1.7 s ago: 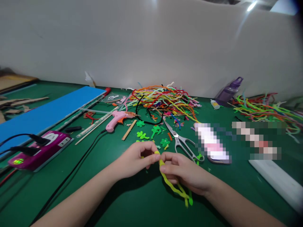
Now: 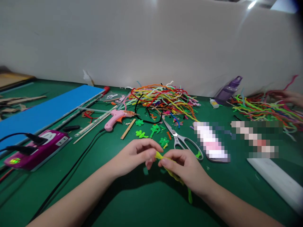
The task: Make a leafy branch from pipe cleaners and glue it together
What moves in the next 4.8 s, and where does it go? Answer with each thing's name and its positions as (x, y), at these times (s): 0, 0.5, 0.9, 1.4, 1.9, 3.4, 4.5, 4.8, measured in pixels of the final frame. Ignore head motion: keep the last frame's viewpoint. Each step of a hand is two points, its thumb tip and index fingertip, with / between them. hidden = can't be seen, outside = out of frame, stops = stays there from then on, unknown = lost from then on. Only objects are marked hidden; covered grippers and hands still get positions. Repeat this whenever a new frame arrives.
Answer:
yellow pipe cleaner: (169, 170) (170, 172) (170, 173) (165, 160) (165, 163) (171, 177) (162, 167) (159, 168)
left hand: (158, 153)/(161, 155) (162, 161)/(161, 158) (161, 160)/(160, 160) (161, 155)/(158, 156) (161, 157)/(154, 164) (159, 159)/(154, 165) (162, 159)/(160, 159) (162, 159)/(158, 157)
right hand: (159, 161)/(159, 169) (160, 160)/(159, 170) (160, 163)/(158, 172) (160, 158)/(158, 168) (159, 165)/(158, 172) (160, 163)/(162, 171) (164, 161)/(163, 162) (165, 161)/(162, 160)

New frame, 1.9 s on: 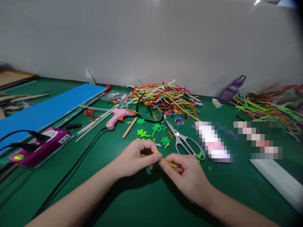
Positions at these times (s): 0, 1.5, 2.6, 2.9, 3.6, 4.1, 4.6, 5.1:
yellow pipe cleaner: (167, 163) (173, 176) (163, 167) (160, 167) (150, 167) (147, 166) (145, 173) (158, 151)
left hand: (163, 157)/(156, 163) (161, 158)/(156, 165) (164, 158)/(161, 158) (164, 158)/(160, 157) (162, 159)/(161, 158) (162, 157)/(155, 161) (161, 166)/(155, 170) (161, 155)/(153, 159)
right hand: (161, 164)/(160, 171) (162, 162)/(163, 171) (166, 160)/(164, 161) (167, 160)/(164, 160) (168, 159)/(163, 157) (168, 160)/(164, 157) (165, 163)/(161, 162) (167, 158)/(165, 155)

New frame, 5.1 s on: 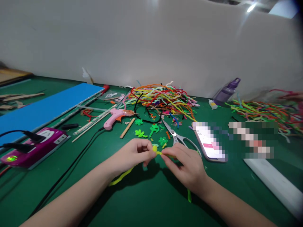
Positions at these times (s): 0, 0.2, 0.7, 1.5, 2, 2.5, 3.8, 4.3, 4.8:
yellow pipe cleaner: (155, 151) (155, 151) (157, 154) (146, 170) (148, 165) (150, 164) (151, 165) (152, 171) (150, 171)
left hand: (158, 155)/(150, 159) (158, 154)/(151, 159) (162, 159)/(155, 162) (161, 160)/(152, 164) (160, 155)/(156, 159) (160, 153)/(156, 156) (159, 154)/(157, 156) (161, 160)/(155, 166) (161, 160)/(153, 165)

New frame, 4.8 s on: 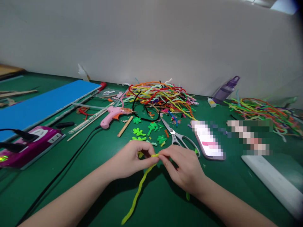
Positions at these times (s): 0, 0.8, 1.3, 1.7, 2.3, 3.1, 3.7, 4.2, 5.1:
yellow pipe cleaner: (148, 171) (153, 149) (154, 150) (154, 151) (149, 158) (155, 159) (156, 165) (157, 166) (160, 171)
left hand: (159, 159)/(151, 164) (157, 152)/(153, 155) (159, 151)/(154, 156) (159, 154)/(155, 156) (157, 148)/(155, 152) (158, 152)/(154, 159) (163, 151)/(157, 158) (158, 152)/(152, 161) (162, 152)/(154, 160)
right hand: (162, 159)/(159, 158) (161, 153)/(160, 154) (159, 154)/(158, 156) (157, 156)/(158, 159) (157, 154)/(158, 157) (160, 157)/(148, 161) (159, 158)/(162, 165) (161, 161)/(153, 162) (156, 161)/(166, 164)

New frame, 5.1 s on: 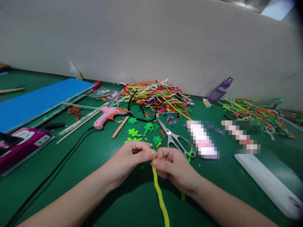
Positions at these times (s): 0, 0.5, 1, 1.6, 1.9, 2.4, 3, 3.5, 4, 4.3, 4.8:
yellow pipe cleaner: (155, 173) (155, 172) (152, 164) (154, 161) (155, 155) (154, 148) (152, 151) (156, 156) (154, 158) (156, 154) (157, 157)
left hand: (157, 153)/(149, 162) (157, 148)/(149, 158) (157, 147)/(155, 150) (158, 153)/(152, 154) (157, 162)/(153, 165) (150, 150)/(146, 155) (154, 144)/(150, 152) (154, 147)/(149, 151) (155, 150)/(148, 155) (158, 154)/(151, 154) (158, 159)/(153, 155)
right hand: (151, 162)/(161, 165) (152, 158)/(157, 164) (151, 154)/(153, 160) (157, 146)/(154, 153) (155, 146)/(155, 153) (155, 149)/(157, 159) (156, 148)/(156, 156) (154, 151)/(152, 158) (152, 152)/(150, 159) (154, 150)/(154, 157) (153, 151)/(156, 161)

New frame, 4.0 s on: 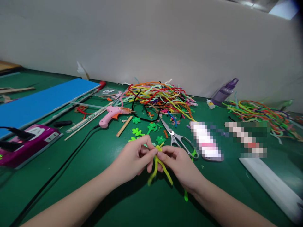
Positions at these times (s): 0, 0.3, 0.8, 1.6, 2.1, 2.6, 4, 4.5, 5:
yellow pipe cleaner: (158, 158) (159, 153) (160, 157) (161, 150) (161, 150) (158, 150) (157, 152) (157, 149) (156, 146)
left hand: (159, 150)/(152, 154) (161, 153)/(154, 153) (162, 159)/(157, 155) (158, 148)/(155, 154) (159, 150)/(156, 154) (158, 147)/(154, 150) (162, 153)/(158, 158) (160, 149)/(158, 153) (153, 141)/(157, 138)
right hand: (156, 151)/(153, 158) (158, 149)/(158, 156) (158, 151)/(160, 160) (159, 152)/(163, 159) (159, 153)/(160, 161) (157, 155)/(155, 161) (164, 160)/(162, 158) (161, 153)/(157, 157) (163, 152)/(160, 153)

